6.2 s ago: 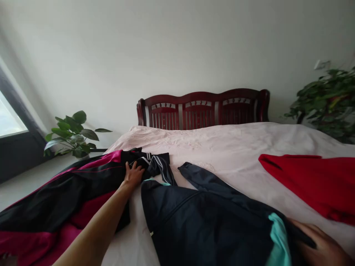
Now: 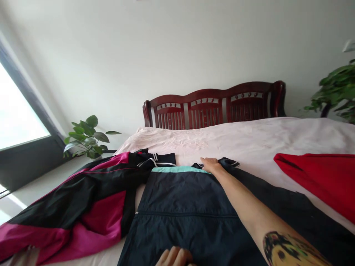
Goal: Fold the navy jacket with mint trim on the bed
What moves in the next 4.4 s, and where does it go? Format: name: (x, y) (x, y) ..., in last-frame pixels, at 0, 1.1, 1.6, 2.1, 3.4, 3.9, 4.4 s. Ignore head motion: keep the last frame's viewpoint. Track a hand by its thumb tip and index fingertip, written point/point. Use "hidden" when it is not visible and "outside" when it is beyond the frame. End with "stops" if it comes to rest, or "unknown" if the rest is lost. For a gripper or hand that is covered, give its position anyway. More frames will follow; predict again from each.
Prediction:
navy jacket with mint trim: (200, 214) (208, 210) (209, 217) (207, 214) (212, 225) (212, 229) (212, 233)
right hand: (199, 165)/(201, 161) (231, 100)/(233, 87) (254, 179)/(260, 178) (252, 187)/(250, 175) outside unknown

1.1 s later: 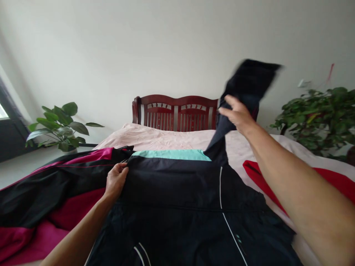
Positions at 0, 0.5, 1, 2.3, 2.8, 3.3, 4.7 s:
navy jacket with mint trim: (186, 208) (187, 215) (185, 213) (188, 221) (188, 224) (187, 228) (185, 219)
left hand: (128, 169)/(128, 167) (130, 178)/(126, 179) (142, 178)/(142, 168) outside outside/(129, 249) (105, 244)/(122, 232) (177, 178)/(175, 171)
right hand: (216, 111)/(219, 101) (227, 181)/(232, 181) (225, 188)/(224, 177) outside unknown

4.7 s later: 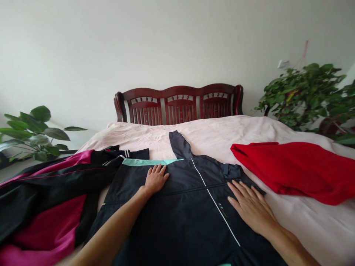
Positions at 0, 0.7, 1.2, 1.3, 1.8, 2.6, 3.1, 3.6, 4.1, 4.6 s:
navy jacket with mint trim: (180, 207) (180, 207) (180, 207) (180, 207) (180, 207) (180, 207) (180, 207) (179, 216) (179, 219) (179, 197)
left hand: (167, 171)/(165, 164) (133, 208)/(134, 193) (112, 258)/(120, 230) (110, 262)/(119, 232) outside/(116, 238) outside/(105, 257) outside/(101, 261) outside outside (107, 218)/(112, 212)
right hand: (231, 198)/(228, 184) (232, 197)/(230, 183) (233, 200)/(230, 185) (235, 206)/(231, 189) (241, 222)/(236, 203) (266, 217)/(257, 204) (263, 221)/(253, 204) outside outside (232, 204)/(227, 196)

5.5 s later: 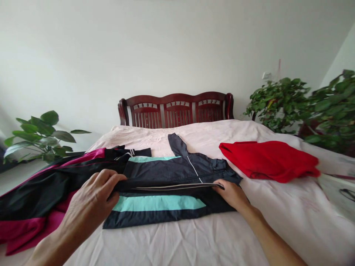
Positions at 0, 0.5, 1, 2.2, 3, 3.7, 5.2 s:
navy jacket with mint trim: (173, 183) (173, 183) (171, 185) (176, 185) (176, 185) (177, 186) (177, 197)
left hand: (114, 191)/(125, 180) (117, 213)/(134, 198) (108, 222)/(133, 207) (146, 199)/(149, 188) (142, 202)/(144, 190) (126, 197)/(127, 187) (118, 211)/(117, 196)
right hand: (215, 187)/(214, 185) (226, 192)/(219, 192) (231, 190)/(220, 183) (197, 189)/(194, 178) (210, 196)/(205, 187) (209, 197)/(204, 186) (225, 223)/(213, 212)

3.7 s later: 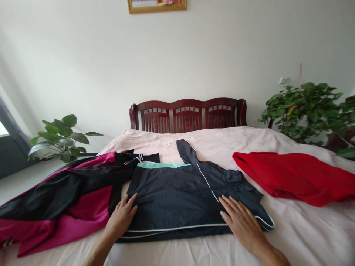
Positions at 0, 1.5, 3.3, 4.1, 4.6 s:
navy jacket with mint trim: (187, 198) (188, 212) (187, 216) (190, 214) (190, 215)
left hand: (134, 205)/(135, 194) (125, 221)/(125, 204) (128, 199)/(135, 200) (184, 210)/(189, 197) (181, 174)/(185, 176)
right hand: (224, 214)/(218, 200) (247, 252)/(230, 236) unknown

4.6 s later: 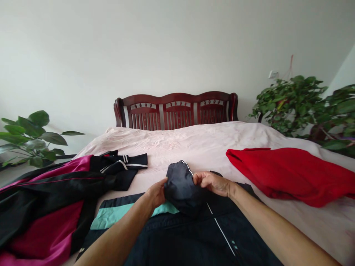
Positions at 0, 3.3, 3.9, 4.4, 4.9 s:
navy jacket with mint trim: (180, 228) (174, 222) (181, 234) stops
left hand: (170, 177)/(175, 179) (119, 197)/(111, 187) (124, 213)/(127, 200) (119, 250)/(125, 223) (100, 244)/(102, 230)
right hand: (203, 186)/(196, 183) (205, 169)/(206, 162) (181, 198)/(181, 184) (171, 246)/(171, 217) (185, 239)/(184, 218)

